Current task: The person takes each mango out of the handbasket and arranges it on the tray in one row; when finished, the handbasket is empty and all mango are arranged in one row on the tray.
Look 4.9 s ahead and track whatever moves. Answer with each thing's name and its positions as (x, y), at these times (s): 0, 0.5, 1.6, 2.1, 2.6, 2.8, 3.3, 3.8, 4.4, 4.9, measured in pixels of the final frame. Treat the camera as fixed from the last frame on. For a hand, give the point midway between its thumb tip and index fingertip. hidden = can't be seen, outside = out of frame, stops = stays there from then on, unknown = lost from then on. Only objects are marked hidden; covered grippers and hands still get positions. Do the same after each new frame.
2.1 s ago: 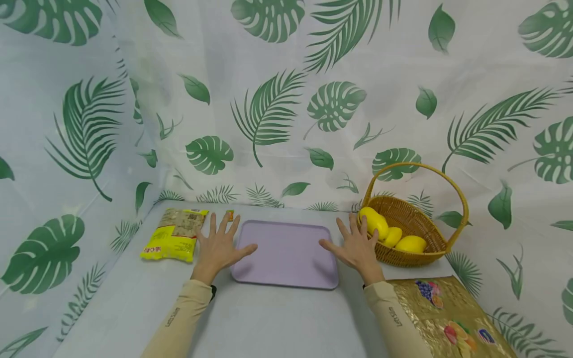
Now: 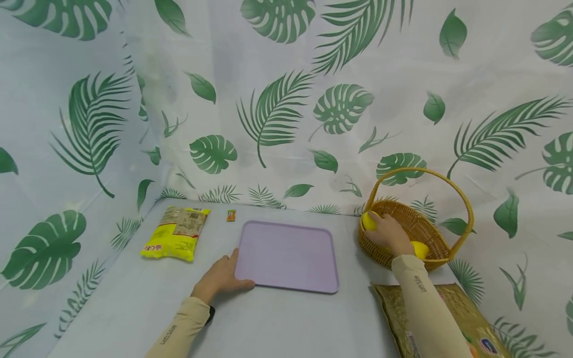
yellow mango: (369, 221) (368, 217) (334, 221) (314, 230) (298, 242) (292, 244) (273, 241) (257, 237) (248, 235) (248, 235)
right hand: (377, 221) (373, 216) (338, 219) (320, 227) (306, 242) (300, 243) (280, 240) (263, 236) (255, 233) (262, 229)

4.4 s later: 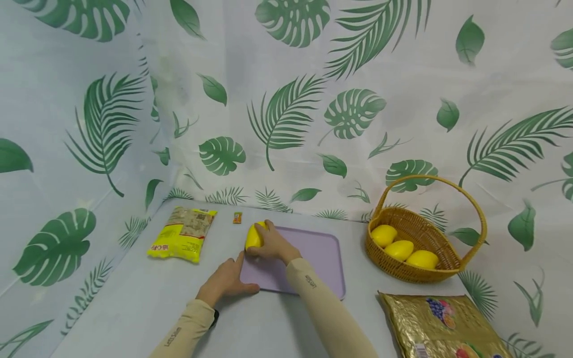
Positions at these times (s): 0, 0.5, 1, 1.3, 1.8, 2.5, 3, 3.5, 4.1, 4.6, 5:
yellow mango: (399, 251) (399, 251) (399, 251) (399, 251) (399, 251) (399, 251) (399, 251) (396, 247) (398, 245) (403, 239) (398, 233)
right hand: (261, 236) (268, 232) (296, 225) (321, 219) (365, 219) (388, 227) (395, 236) (401, 244) (402, 241) (408, 233) (401, 227)

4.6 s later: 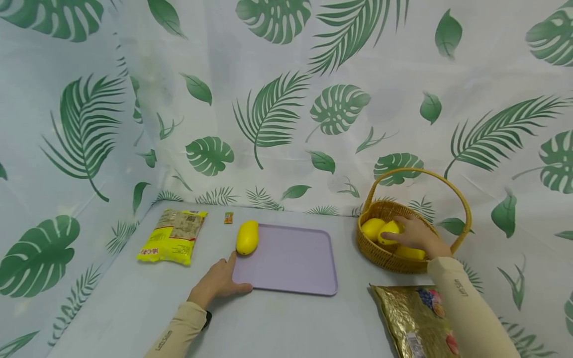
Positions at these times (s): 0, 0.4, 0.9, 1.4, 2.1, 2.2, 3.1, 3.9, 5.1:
yellow mango: (389, 233) (385, 226) (364, 227) (338, 229) (300, 236) (295, 237) (274, 242) stops
right hand: (396, 226) (390, 221) (372, 220) (347, 222) (309, 231) (303, 233) (283, 237) (277, 236) (296, 229)

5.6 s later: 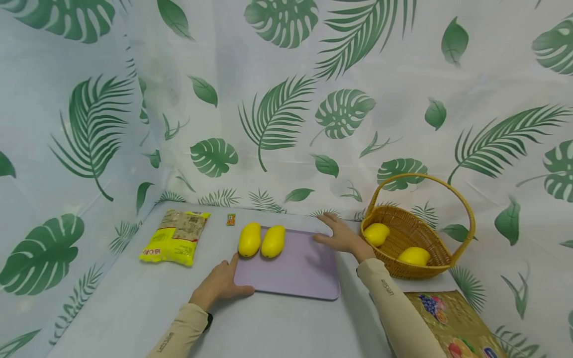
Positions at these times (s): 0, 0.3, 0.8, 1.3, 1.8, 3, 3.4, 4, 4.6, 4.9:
yellow mango: (414, 257) (414, 257) (414, 257) (414, 257) (412, 254) (411, 253) (412, 251) (405, 244) (389, 239) (375, 235)
right hand: (325, 226) (346, 224) (377, 227) (405, 240) (415, 248) (416, 248) (416, 245) (410, 237) (395, 232) (382, 229)

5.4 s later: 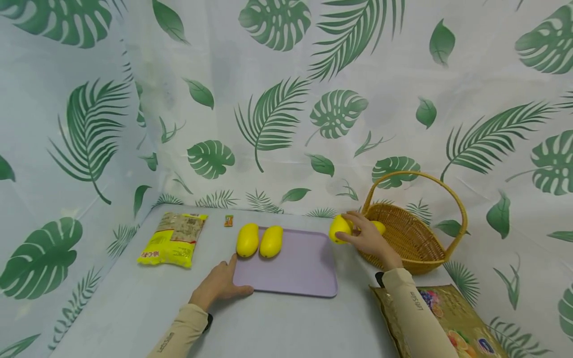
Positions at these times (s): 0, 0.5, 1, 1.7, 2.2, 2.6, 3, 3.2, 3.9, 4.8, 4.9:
yellow mango: (340, 230) (313, 239) (300, 244) (293, 245) stops
right hand: (348, 224) (321, 233) (307, 238) (299, 241) (299, 241) (303, 241) (311, 236) (320, 231) (351, 224) (379, 222) (380, 222)

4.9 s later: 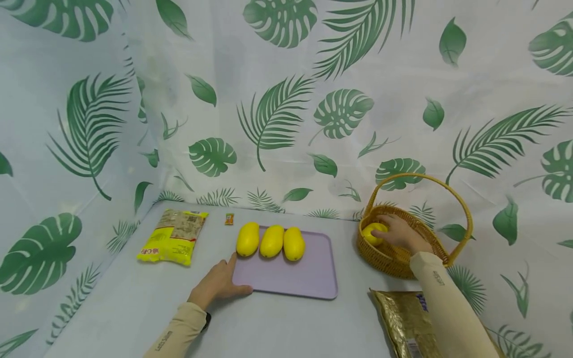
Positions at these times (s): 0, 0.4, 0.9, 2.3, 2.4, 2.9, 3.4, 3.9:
yellow mango: (373, 234) (373, 233) (371, 232) (382, 228) (380, 227) (362, 227) (337, 236) (322, 246)
right hand: (383, 224) (381, 225) (376, 229) (386, 226) (385, 225) (368, 227) (344, 237) (329, 247)

